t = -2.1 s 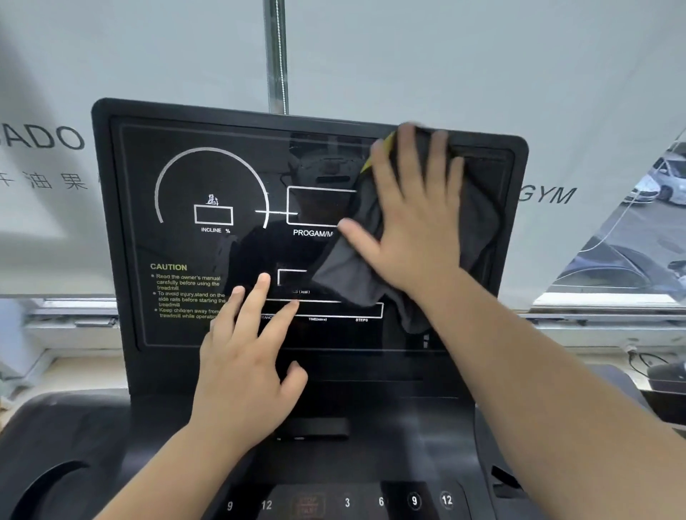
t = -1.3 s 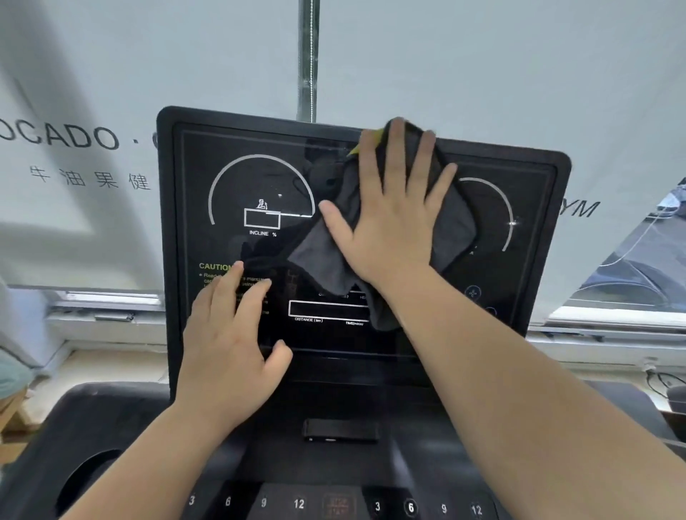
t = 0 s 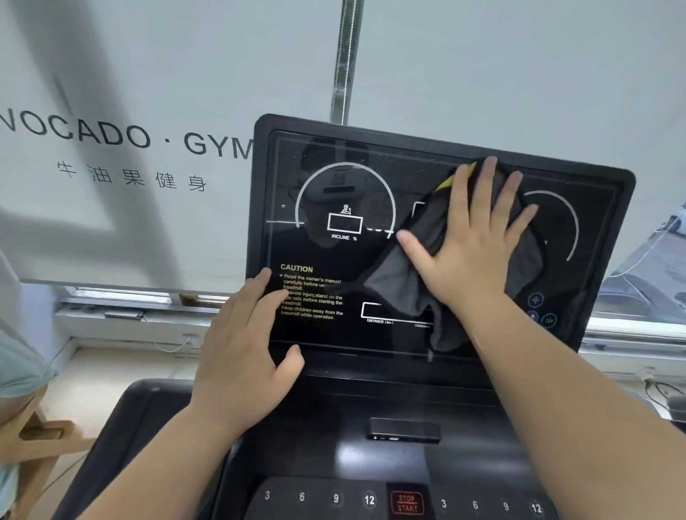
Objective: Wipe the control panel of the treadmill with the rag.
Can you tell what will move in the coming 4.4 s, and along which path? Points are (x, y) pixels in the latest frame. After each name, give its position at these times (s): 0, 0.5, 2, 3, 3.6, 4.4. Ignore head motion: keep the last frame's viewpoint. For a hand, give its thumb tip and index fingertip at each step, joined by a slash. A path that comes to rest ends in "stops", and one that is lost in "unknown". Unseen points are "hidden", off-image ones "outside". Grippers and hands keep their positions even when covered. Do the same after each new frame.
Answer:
yellow and gray rag: (459, 252) (313, 286) (317, 415) (411, 313) (382, 328) (404, 306)
left hand: (295, 348)/(284, 295) (256, 335)/(239, 296) (319, 358)/(335, 362) (364, 283)/(373, 278) (301, 294)/(291, 266) (305, 298)/(263, 241)
right hand: (403, 230)/(466, 170) (250, 303)/(253, 231) (357, 338)/(357, 344) (448, 223)/(437, 213) (403, 240)/(463, 216) (400, 219)/(420, 199)

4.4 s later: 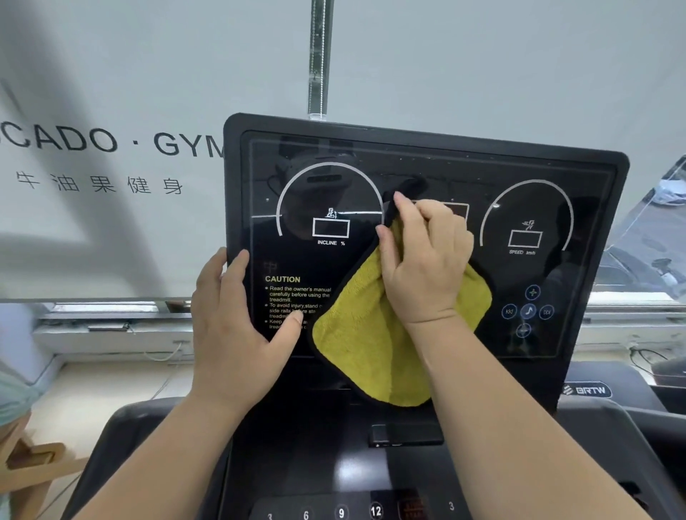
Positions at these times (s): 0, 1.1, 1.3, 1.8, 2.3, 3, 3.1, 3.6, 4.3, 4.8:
yellow and gray rag: (399, 311) (418, 331) (432, 254) (331, 326) (346, 220) (381, 357) (394, 326) (324, 365) (386, 304) (497, 340)
left hand: (294, 311)/(243, 253) (222, 290)/(230, 244) (219, 288)/(229, 245) (181, 283)/(223, 252) (145, 281)/(211, 249) (201, 332)/(229, 305) (205, 333)/(227, 305) (221, 338)/(233, 312) (302, 371)/(245, 326) (376, 359)/(344, 307)
right hand: (389, 218)/(409, 196) (359, 313)/(376, 247) (374, 211)/(426, 143) (271, 340)/(259, 276) (269, 190)/(303, 106) (326, 355)/(338, 289) (339, 299)/(374, 235) (267, 376)/(264, 317) (318, 293)/(334, 225) (445, 324)/(461, 265)

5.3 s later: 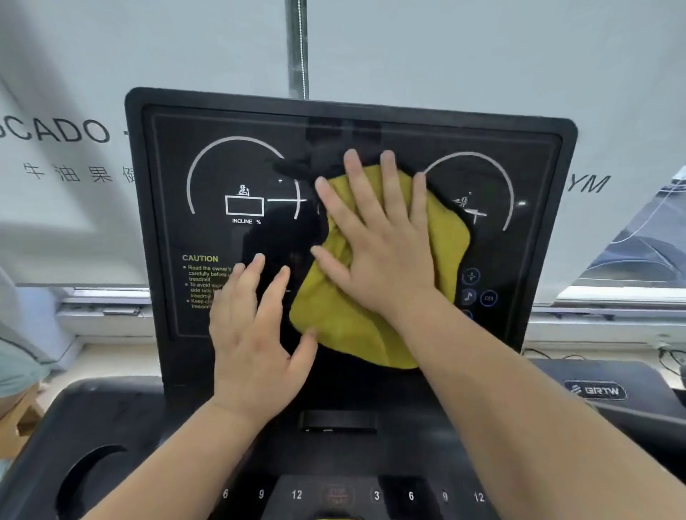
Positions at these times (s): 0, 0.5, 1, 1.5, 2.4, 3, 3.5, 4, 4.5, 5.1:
yellow and gray rag: (381, 266) (492, 258) (435, 307) (446, 236) (429, 415) (420, 418) (364, 425) (252, 446) (258, 490) (230, 518)
left hand: (308, 326)/(280, 273) (335, 328)/(316, 273) (340, 329)/(313, 273) (335, 333)/(316, 280) (309, 448)/(295, 389) (271, 446)/(254, 389) (221, 459)/(214, 395) (156, 477)/(156, 411) (138, 502)/(156, 447) (134, 484)/(151, 442)
right hand: (318, 245)/(327, 178) (457, 210)/(508, 151) (376, 300)/(387, 238) (390, 196)/(434, 130) (333, 417)/(350, 356) (324, 424)/(338, 363) (308, 416)/(321, 361) (158, 471)/(170, 406) (245, 500)/(264, 502) outside/(162, 515)

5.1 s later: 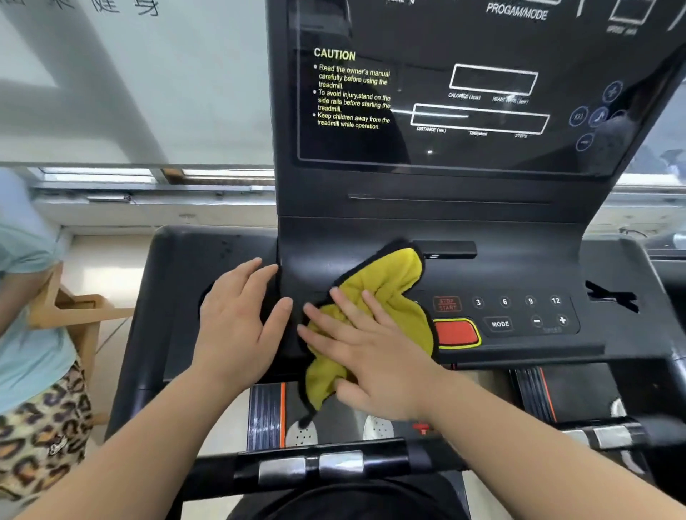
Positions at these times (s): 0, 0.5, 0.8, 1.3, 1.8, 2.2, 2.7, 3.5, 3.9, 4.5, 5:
yellow and gray rag: (367, 322) (361, 318) (381, 336) (355, 331) (365, 324) (440, 329) (405, 329) (516, 331) (552, 296) (574, 308) (563, 335)
left hand: (282, 298)/(272, 272) (274, 296)/(276, 287) (277, 298)/(278, 287) (272, 311)/(273, 294) (266, 306)/(272, 289) (298, 321)/(295, 297) (325, 319)/(319, 290) (452, 310)/(426, 282) (464, 308)/(434, 281) (477, 299)/(445, 269) (486, 308)/(456, 280)
right hand: (334, 377)/(304, 323) (298, 318)/(333, 255) (338, 369)/(361, 309) (287, 374)/(289, 306) (285, 332)/(312, 271) (388, 313)/(425, 272) (357, 327)/(382, 272) (480, 358)/(474, 303) (508, 274)/(547, 229) (530, 295)/(545, 242) (528, 366)/(506, 317)

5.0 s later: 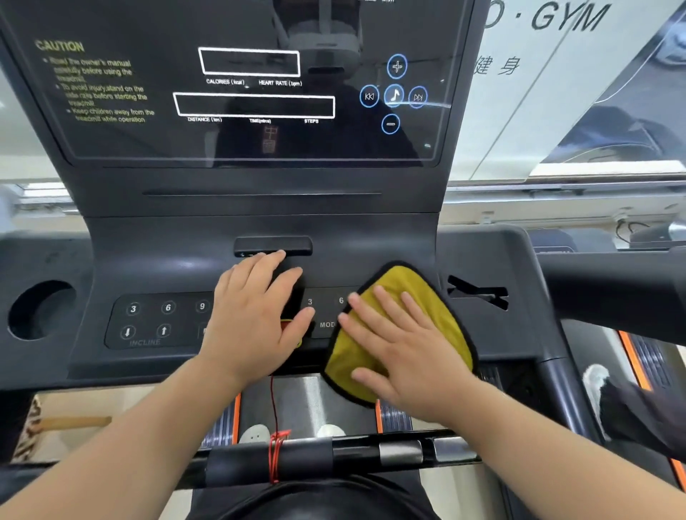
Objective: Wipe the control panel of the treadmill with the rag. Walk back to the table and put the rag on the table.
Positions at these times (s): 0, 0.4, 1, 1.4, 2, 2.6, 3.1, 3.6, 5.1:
yellow and gray rag: (400, 335) (398, 311) (417, 311) (391, 334) (378, 348) (323, 382) (300, 495) outside hidden
left hand: (305, 307)/(290, 277) (309, 314)/(294, 283) (330, 334)/(315, 309) (341, 339)/(327, 324) (311, 313)/(314, 322) (220, 377)/(260, 347) (249, 386)/(255, 387) outside unknown
right hand: (354, 369)/(346, 316) (336, 298)/(369, 243) (361, 289)/(396, 238) (362, 364)/(366, 291) (436, 321)/(438, 298) (411, 342)/(413, 347) outside outside unknown

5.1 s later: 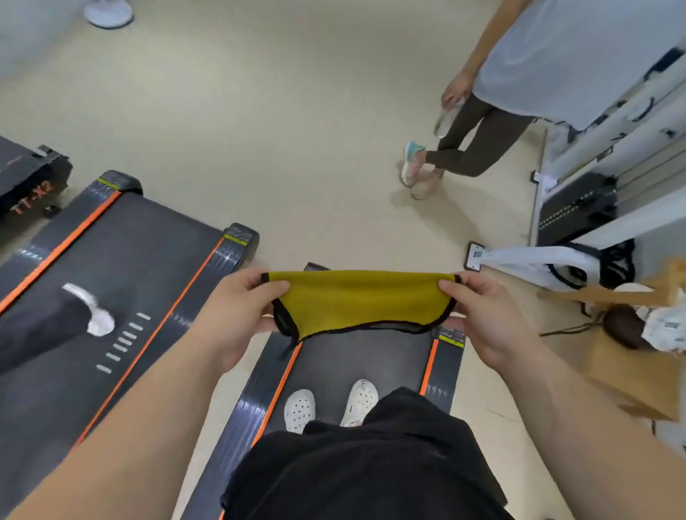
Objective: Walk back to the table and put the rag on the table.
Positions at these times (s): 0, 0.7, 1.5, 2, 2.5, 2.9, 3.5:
yellow and gray rag: (360, 301) (596, 211) (627, 253) (678, 292) outside outside outside
left hand: (284, 287)/(292, 289) (593, 197)/(595, 206) (636, 235)/(635, 238) outside outside outside outside
right hand: (441, 284)/(435, 285) (606, 200)/(604, 193) (643, 263)/(646, 261) outside outside outside outside

